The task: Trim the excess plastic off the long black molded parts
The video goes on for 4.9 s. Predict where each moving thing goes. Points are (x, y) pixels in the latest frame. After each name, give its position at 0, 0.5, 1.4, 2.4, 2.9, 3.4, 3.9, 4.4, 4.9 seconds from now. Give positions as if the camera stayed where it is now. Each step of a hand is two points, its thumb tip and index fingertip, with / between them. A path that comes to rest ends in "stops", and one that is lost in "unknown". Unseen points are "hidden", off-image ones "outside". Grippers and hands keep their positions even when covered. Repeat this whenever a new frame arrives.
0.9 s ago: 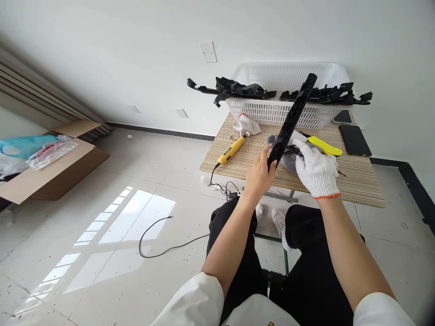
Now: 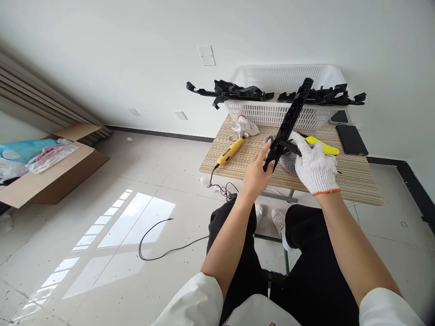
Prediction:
long black molded plastic part: (287, 124) (286, 122) (292, 111) (284, 113) (286, 118) (281, 119) stops
black caliper: (294, 149) (292, 144) (293, 137) (295, 143) (295, 149) stops
left hand: (272, 162)/(269, 140) (273, 159)/(271, 141) (276, 151)/(275, 133) (270, 151)/(268, 144) (270, 154)/(269, 150) (268, 154)/(268, 152) stops
right hand: (299, 155)/(296, 135) (293, 147)/(289, 134) (299, 142)/(295, 127) (293, 146)/(302, 145) (298, 151)/(304, 154) (297, 148)/(304, 151) (294, 149)/(302, 155) (287, 151)/(301, 157) (288, 149)/(302, 154)

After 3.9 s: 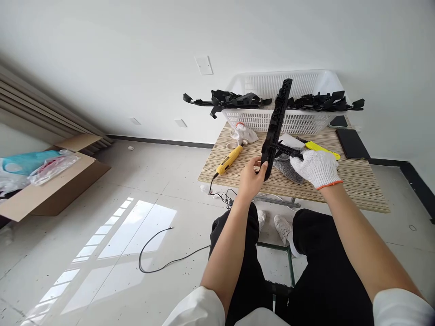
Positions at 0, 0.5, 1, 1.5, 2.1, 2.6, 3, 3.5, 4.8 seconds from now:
long black molded plastic part: (275, 127) (277, 127) (278, 125) (283, 122) (277, 127) (283, 128) (284, 124) (284, 124) (291, 118)
black caliper: (292, 152) (293, 154) (293, 153) (294, 151) (293, 155) (294, 157) (294, 154) (294, 151) (300, 140)
left hand: (266, 162)/(265, 159) (267, 164)/(265, 161) (269, 163)/(266, 160) (269, 160)/(267, 156) (267, 163)/(265, 161) (271, 170)/(266, 163) (272, 167)/(267, 160) (273, 167)/(267, 162) (274, 162)/(271, 158)
right hand: (294, 156)/(303, 161) (287, 158)/(302, 163) (288, 156)/(303, 160) (292, 154)/(302, 156) (294, 159)/(303, 164) (294, 160)/(304, 165) (290, 156)/(302, 160) (295, 155)/(303, 160) (294, 144)/(310, 152)

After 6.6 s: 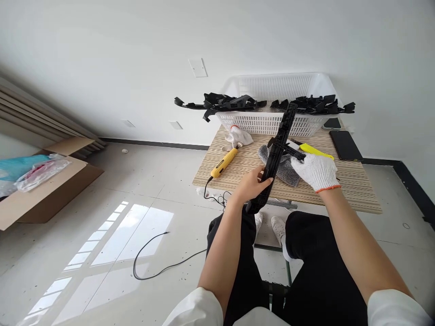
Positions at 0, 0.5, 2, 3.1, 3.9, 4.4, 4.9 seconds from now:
long black molded plastic part: (275, 156) (273, 155) (273, 163) (271, 155) (267, 154) (266, 157) (263, 165)
black caliper: (296, 154) (299, 149) (299, 154) (304, 141) (299, 133) (297, 135) (292, 146)
left hand: (273, 178)/(270, 174) (268, 176)/(269, 173) (270, 184)/(269, 182) (269, 177)/(265, 178) (262, 178)/(260, 177) (260, 181)/(259, 180) (259, 186)/(255, 187)
right hand: (294, 158)/(301, 159) (299, 155)/(309, 159) (299, 159)/(305, 164) (303, 147)/(311, 156) (300, 140)/(306, 150) (299, 142)/(304, 152) (296, 152)/(302, 157)

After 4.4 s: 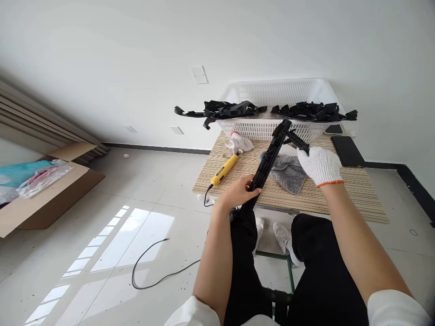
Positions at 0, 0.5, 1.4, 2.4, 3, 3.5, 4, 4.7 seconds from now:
long black molded plastic part: (266, 165) (264, 173) (263, 171) (265, 172) (267, 172) (270, 174) (265, 164) (260, 146)
black caliper: (298, 142) (293, 153) (292, 157) (293, 163) (295, 162) (296, 163) (290, 157) (340, 136)
left hand: (261, 190)/(260, 188) (260, 195)/(256, 196) (261, 193)/(259, 193) (264, 194)/(259, 196) (267, 193)/(262, 195) (271, 193)/(267, 192) (267, 177)/(264, 180) (262, 161)/(261, 164)
right hand: (300, 149)/(306, 158) (297, 159)/(303, 164) (294, 162)/(300, 168) (291, 168)/(302, 168) (296, 168)/(306, 172) (294, 167)/(302, 166) (290, 165)/(298, 165) (309, 145)/(317, 161)

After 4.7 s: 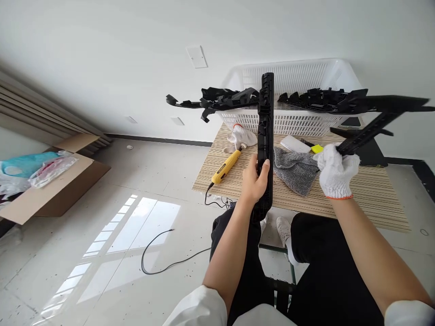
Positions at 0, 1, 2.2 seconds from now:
long black molded plastic part: (266, 142) (267, 142) (275, 161)
black caliper: (367, 132) (316, 131) (311, 138)
left hand: (268, 160)/(267, 162) (270, 161)/(268, 164) (274, 178)/(272, 177)
right hand: (326, 142)/(333, 161) (297, 152)/(309, 161) (298, 156)/(308, 171)

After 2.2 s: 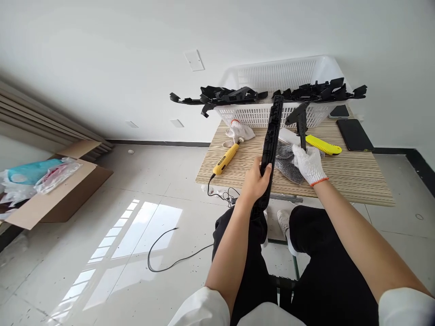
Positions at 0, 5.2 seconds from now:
black caliper: (302, 127) (320, 127)
right hand: (291, 145)/(301, 158) (307, 134)/(315, 127)

